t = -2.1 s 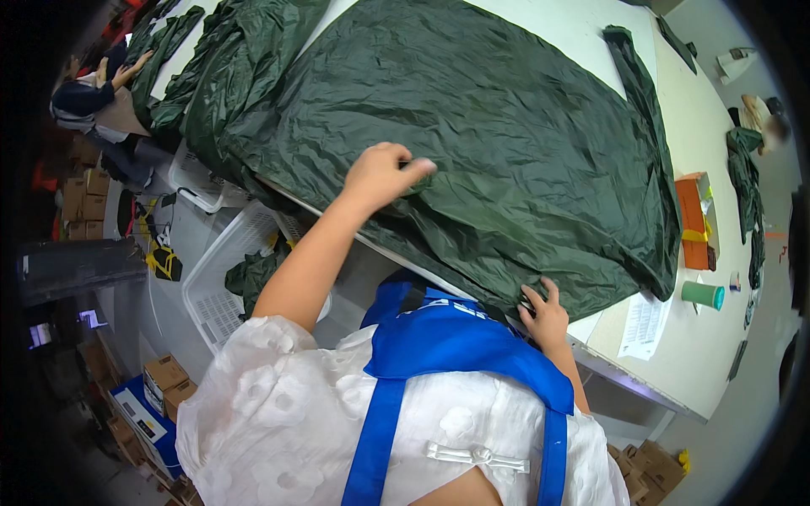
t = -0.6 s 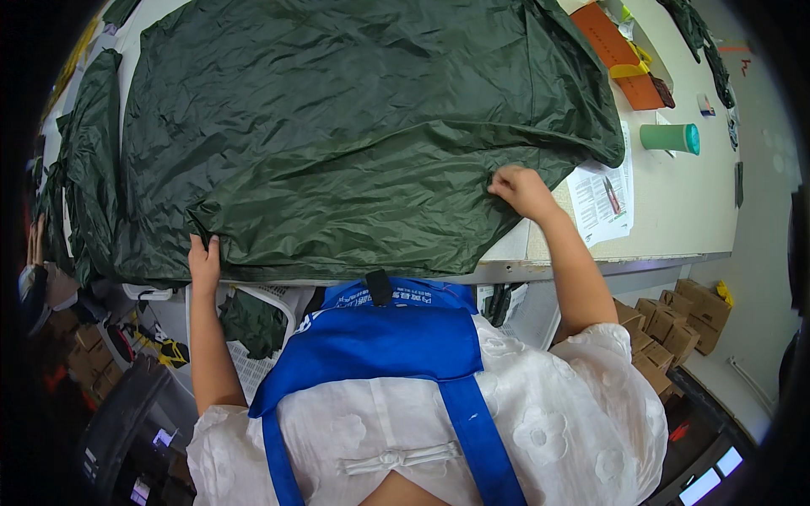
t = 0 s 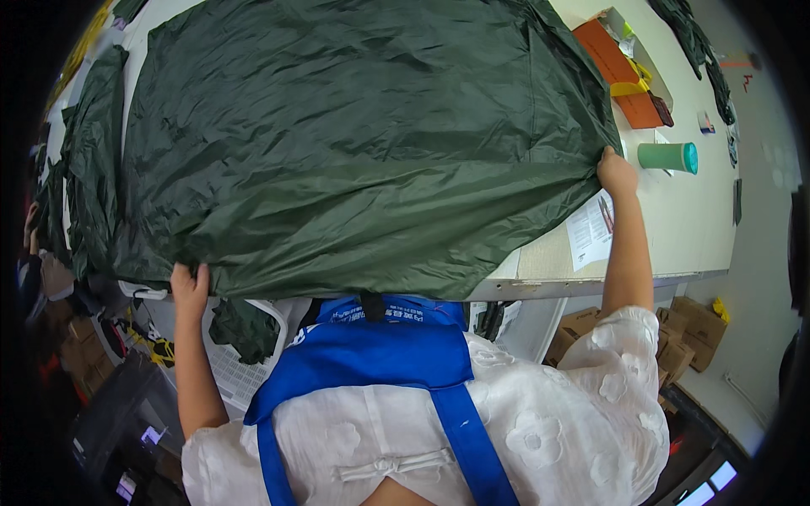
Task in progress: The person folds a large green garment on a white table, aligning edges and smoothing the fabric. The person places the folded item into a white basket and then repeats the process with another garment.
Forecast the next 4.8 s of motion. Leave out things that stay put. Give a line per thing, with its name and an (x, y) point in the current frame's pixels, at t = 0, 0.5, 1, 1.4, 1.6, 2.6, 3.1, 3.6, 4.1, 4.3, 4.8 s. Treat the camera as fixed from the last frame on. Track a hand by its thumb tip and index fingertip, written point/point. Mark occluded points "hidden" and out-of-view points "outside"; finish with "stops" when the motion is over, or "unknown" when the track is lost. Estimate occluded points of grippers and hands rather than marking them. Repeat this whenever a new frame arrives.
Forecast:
large dark green raincoat: (361, 145) (305, 155) (283, 153) (283, 146) (282, 154) (313, 108) (281, 128) (271, 145) (303, 144) (301, 146) (295, 141)
left hand: (202, 262)/(196, 247) (224, 232)/(209, 212) (176, 239)/(150, 249) (172, 264)/(165, 272) (162, 276)/(159, 279) (251, 175)/(236, 151) (148, 211)/(132, 217) (145, 274)/(142, 277) (275, 142)/(268, 124) (270, 166)/(263, 158) (278, 163)/(267, 163)
right hand: (605, 154)/(607, 158) (465, 189)/(478, 156) (481, 226)/(485, 194) (487, 279)/(474, 260) (484, 274)/(476, 260) (509, 78)/(521, 78) (508, 127)/(514, 104) (529, 113)/(539, 122) (515, 117)/(529, 121) (513, 115)/(524, 121) (572, 160)/(575, 161)

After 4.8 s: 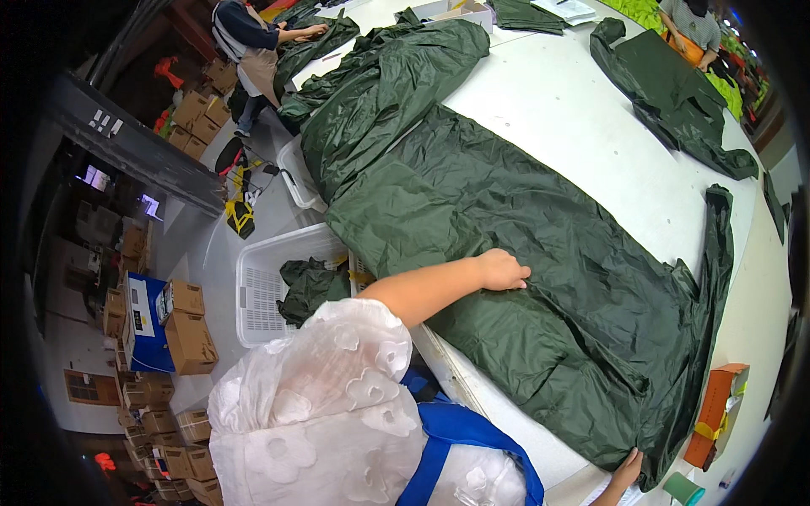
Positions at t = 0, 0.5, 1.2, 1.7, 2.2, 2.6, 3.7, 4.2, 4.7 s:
large dark green raincoat: (532, 278) (527, 303) (561, 322) (587, 326) (568, 346) (574, 346) (547, 315) (551, 312) (514, 287)
left hand: (523, 288)/(515, 277) (513, 306)/(524, 281) (515, 266)/(535, 235) (650, 381)/(672, 360) (641, 387)/(662, 368) (602, 309)/(624, 290) (572, 330)/(587, 304) (557, 382)/(596, 357) (563, 440)/(565, 443)
right hand: (636, 451)/(636, 453) (627, 439)/(648, 426) (676, 370)/(691, 361) (733, 321)/(731, 325) (626, 371)/(640, 348) (652, 441)/(671, 423) (589, 338)/(608, 316) (583, 406)/(593, 381) (628, 393)/(631, 391)

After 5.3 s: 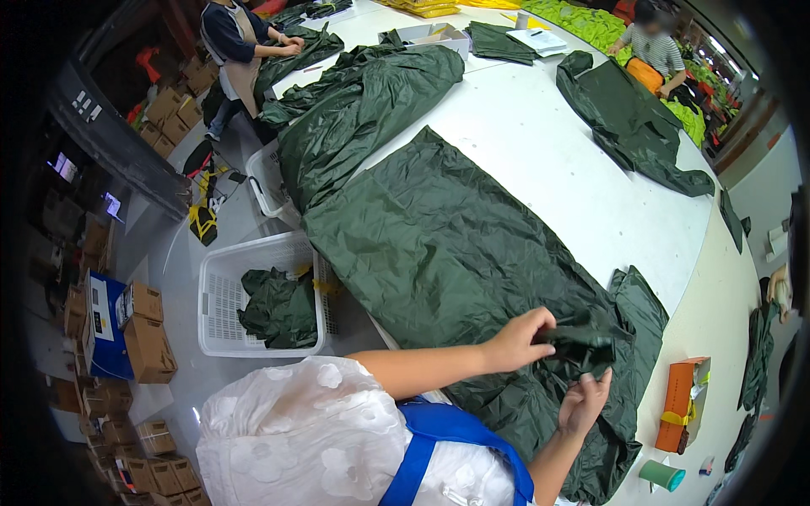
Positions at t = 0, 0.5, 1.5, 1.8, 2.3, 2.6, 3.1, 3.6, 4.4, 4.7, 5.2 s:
large dark green raincoat: (475, 285) (500, 309) (479, 316) (491, 305) (474, 309) (492, 297) (492, 300) (495, 305) (474, 347) (497, 372) (490, 364)
left hand: (551, 351)/(550, 328) (488, 265)/(499, 256) (509, 249)/(524, 254) (500, 259)/(507, 259) (489, 198)/(489, 192) (514, 250)/(508, 245) (516, 213)/(508, 208) (503, 210)/(511, 206) (424, 353)/(444, 325) stops
right hand: (590, 370)/(600, 360) (585, 335)/(605, 322) (626, 339)/(626, 335) (628, 335)/(627, 335) (627, 335)/(627, 331) (632, 331)/(634, 328) (627, 329)/(633, 329) (627, 336)/(636, 325) (533, 465)/(536, 459) (621, 451)/(630, 436) (621, 421)/(628, 411)

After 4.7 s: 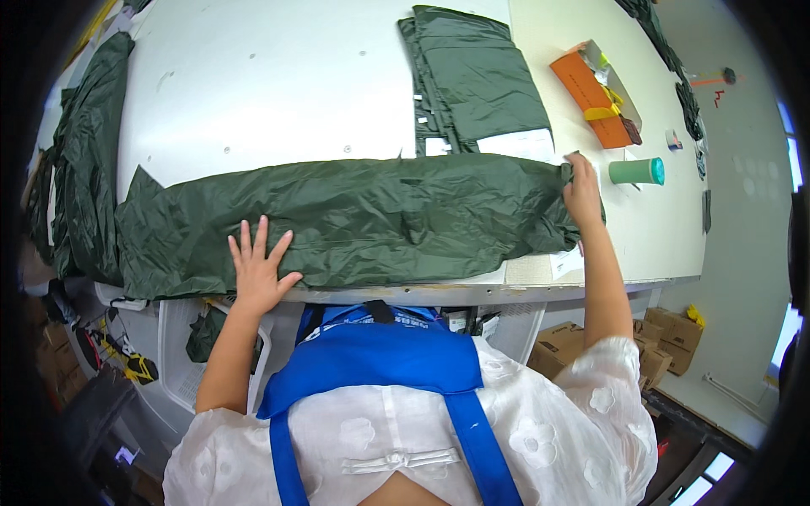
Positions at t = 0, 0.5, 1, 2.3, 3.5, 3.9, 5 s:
large dark green raincoat: (361, 221) (344, 224) (341, 226) (336, 221) (255, 225) (190, 248) (206, 246)
left hand: (300, 274)/(290, 234) (297, 275)/(286, 237) (303, 275)/(289, 234) (304, 274)/(293, 235) (159, 275)/(167, 276) (148, 288)/(141, 275) (154, 274)/(149, 288)
right hand: (571, 180)/(567, 160) (542, 153)/(540, 139) (432, 230)/(440, 223) (377, 169)/(389, 135) (236, 174)/(228, 149) (145, 218)/(151, 208) (147, 226)/(125, 227)

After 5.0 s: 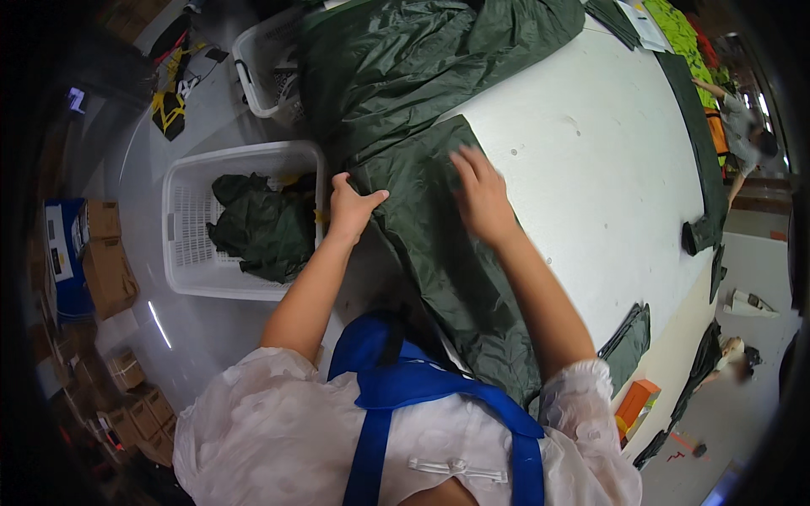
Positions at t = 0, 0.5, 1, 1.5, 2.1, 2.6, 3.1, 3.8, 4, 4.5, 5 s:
large dark green raincoat: (462, 272) (475, 268) (473, 300) (474, 303) (505, 284) (469, 299) (597, 426) (541, 408) (551, 413) (544, 408) (542, 408)
left hand: (385, 193)/(347, 174) (381, 212)/(388, 199) (398, 257)/(406, 254) (404, 263)/(422, 245) (421, 289)/(443, 270) (500, 381)/(508, 366) (526, 406)/(542, 396) (521, 384)/(537, 367) (523, 386)/(539, 372) (504, 382)/(518, 374) (492, 396)/(507, 379)
right hand: (463, 190)/(456, 155) (445, 145)/(430, 137) (476, 224)/(462, 214) (444, 216)/(451, 212) (419, 196)/(439, 209) (460, 217)/(468, 199) (636, 471)/(663, 443) (568, 443)/(565, 434) (577, 449)/(576, 440) (572, 443)/(571, 443) (524, 472)/(535, 464)

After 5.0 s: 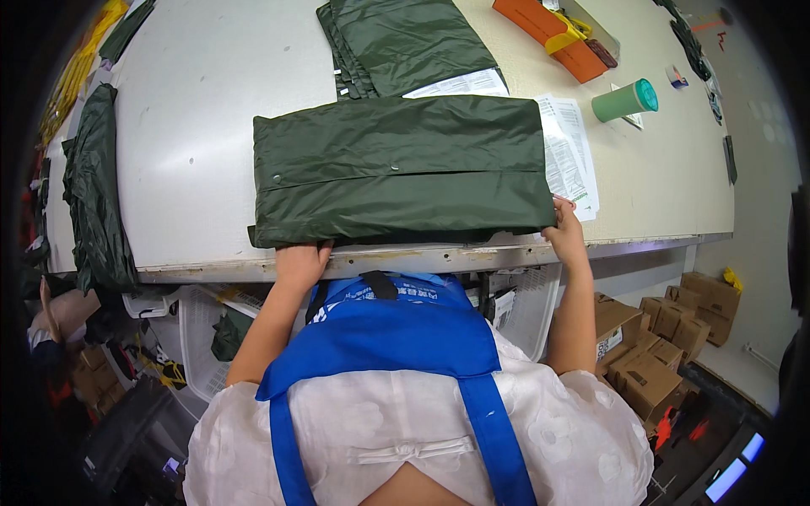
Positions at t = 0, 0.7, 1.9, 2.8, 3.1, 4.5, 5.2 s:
large dark green raincoat: (402, 171) (388, 174) (394, 183) (399, 185) (400, 173) (482, 173) (417, 162)
left hand: (329, 243)/(314, 217) (323, 239)/(304, 211) (325, 174)/(319, 141) (285, 196)/(260, 178) (313, 165)/(311, 134) (401, 169)/(446, 190) (364, 183)/(389, 178)
right hand: (545, 228)/(544, 203) (532, 141)/(538, 153) (498, 150)/(511, 125) (447, 176)/(479, 137) (387, 182)/(408, 151) (554, 185)/(537, 188) (469, 203)/(442, 190)

